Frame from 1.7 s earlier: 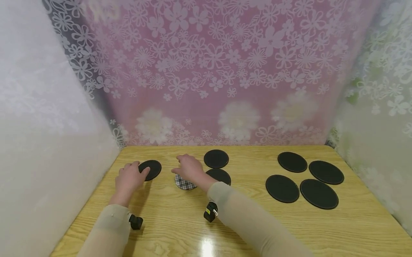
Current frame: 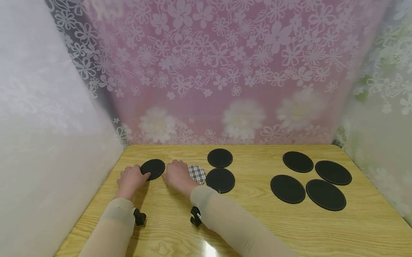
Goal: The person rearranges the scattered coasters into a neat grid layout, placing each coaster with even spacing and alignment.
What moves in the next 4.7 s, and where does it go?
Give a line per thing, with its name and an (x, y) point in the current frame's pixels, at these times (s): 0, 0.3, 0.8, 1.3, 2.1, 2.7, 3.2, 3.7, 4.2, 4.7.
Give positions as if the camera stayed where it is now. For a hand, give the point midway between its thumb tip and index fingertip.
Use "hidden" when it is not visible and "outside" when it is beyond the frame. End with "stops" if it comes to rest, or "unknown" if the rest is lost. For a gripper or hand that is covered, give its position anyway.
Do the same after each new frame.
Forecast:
round black coaster: (153, 169) (153, 170) (153, 172) (153, 173) (153, 172) (156, 169) (164, 166) (170, 163) (178, 158) (187, 154)
left hand: (148, 172) (149, 174) (150, 177) (151, 176) (150, 174) (153, 172) (160, 171) (165, 169) (174, 165) (183, 160)
right hand: (171, 173) (171, 174) (171, 174) (170, 174) (169, 175) (172, 165) (179, 160) (185, 157) (193, 154) (202, 150)

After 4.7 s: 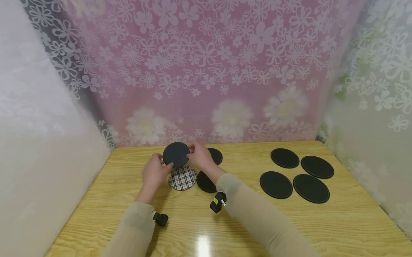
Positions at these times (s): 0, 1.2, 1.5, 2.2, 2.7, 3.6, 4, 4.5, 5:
round black coaster: (176, 155) (185, 151) (185, 151) (185, 155) (185, 156) stops
left hand: (172, 161) (182, 154) (182, 154) (181, 157) stops
right hand: (192, 151) (201, 149) (201, 149) (200, 154) stops

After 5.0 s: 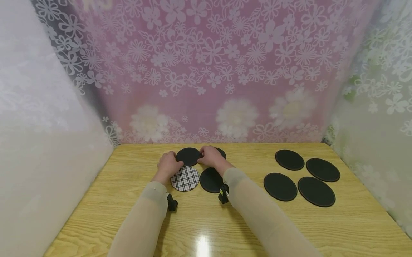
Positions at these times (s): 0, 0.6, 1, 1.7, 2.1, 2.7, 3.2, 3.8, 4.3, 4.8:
left hand: (183, 159) (183, 158) (182, 155) (193, 153) (206, 154) (226, 159) (239, 163) (261, 173) (269, 180) (271, 185)
right hand: (203, 156) (203, 156) (203, 154) (219, 156) (235, 162) (264, 170) (287, 173) (302, 179) (303, 184) (303, 185)

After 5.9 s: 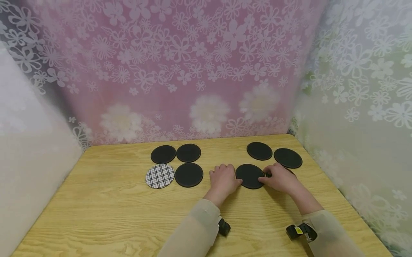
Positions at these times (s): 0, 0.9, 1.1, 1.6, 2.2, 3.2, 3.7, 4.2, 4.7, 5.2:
round black coaster: (250, 176) (250, 175) (250, 175) (247, 171) (234, 169) (217, 168) (217, 169) stops
left hand: (242, 177) (241, 178) (241, 177) (240, 174) (227, 171) (212, 169) (211, 171) stops
right hand: (266, 175) (266, 172) (266, 171) (263, 167) (250, 164) (233, 164) (232, 166) stops

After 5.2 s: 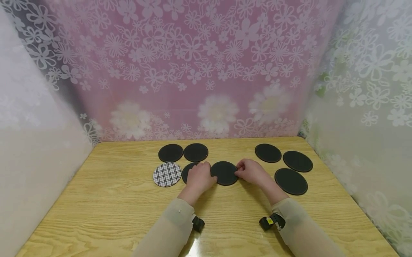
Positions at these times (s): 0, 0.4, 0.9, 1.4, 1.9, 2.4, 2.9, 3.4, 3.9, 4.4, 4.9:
left hand: (218, 174) (218, 174) (218, 174) (218, 174) (223, 168) (232, 162) (243, 157) (248, 154) (250, 151) (253, 153) (255, 156)
right hand: (240, 170) (240, 171) (241, 171) (240, 171) (245, 169) (254, 163) (267, 159) (277, 153) (279, 148) (280, 149) (280, 154)

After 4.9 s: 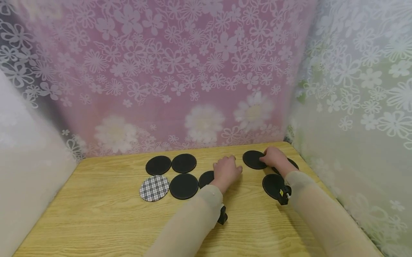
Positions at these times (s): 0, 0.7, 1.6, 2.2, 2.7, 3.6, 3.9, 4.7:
round black coaster: (255, 160) (251, 162) (249, 164) (250, 163) (241, 160) (221, 158) (215, 157) (210, 159)
left hand: (242, 162) (243, 167) (245, 169) (244, 168) (236, 159) (215, 157) (210, 158) (204, 160)
right hand: (267, 159) (262, 165) (262, 165) (264, 158) (256, 155) (236, 153) (231, 153) (224, 154)

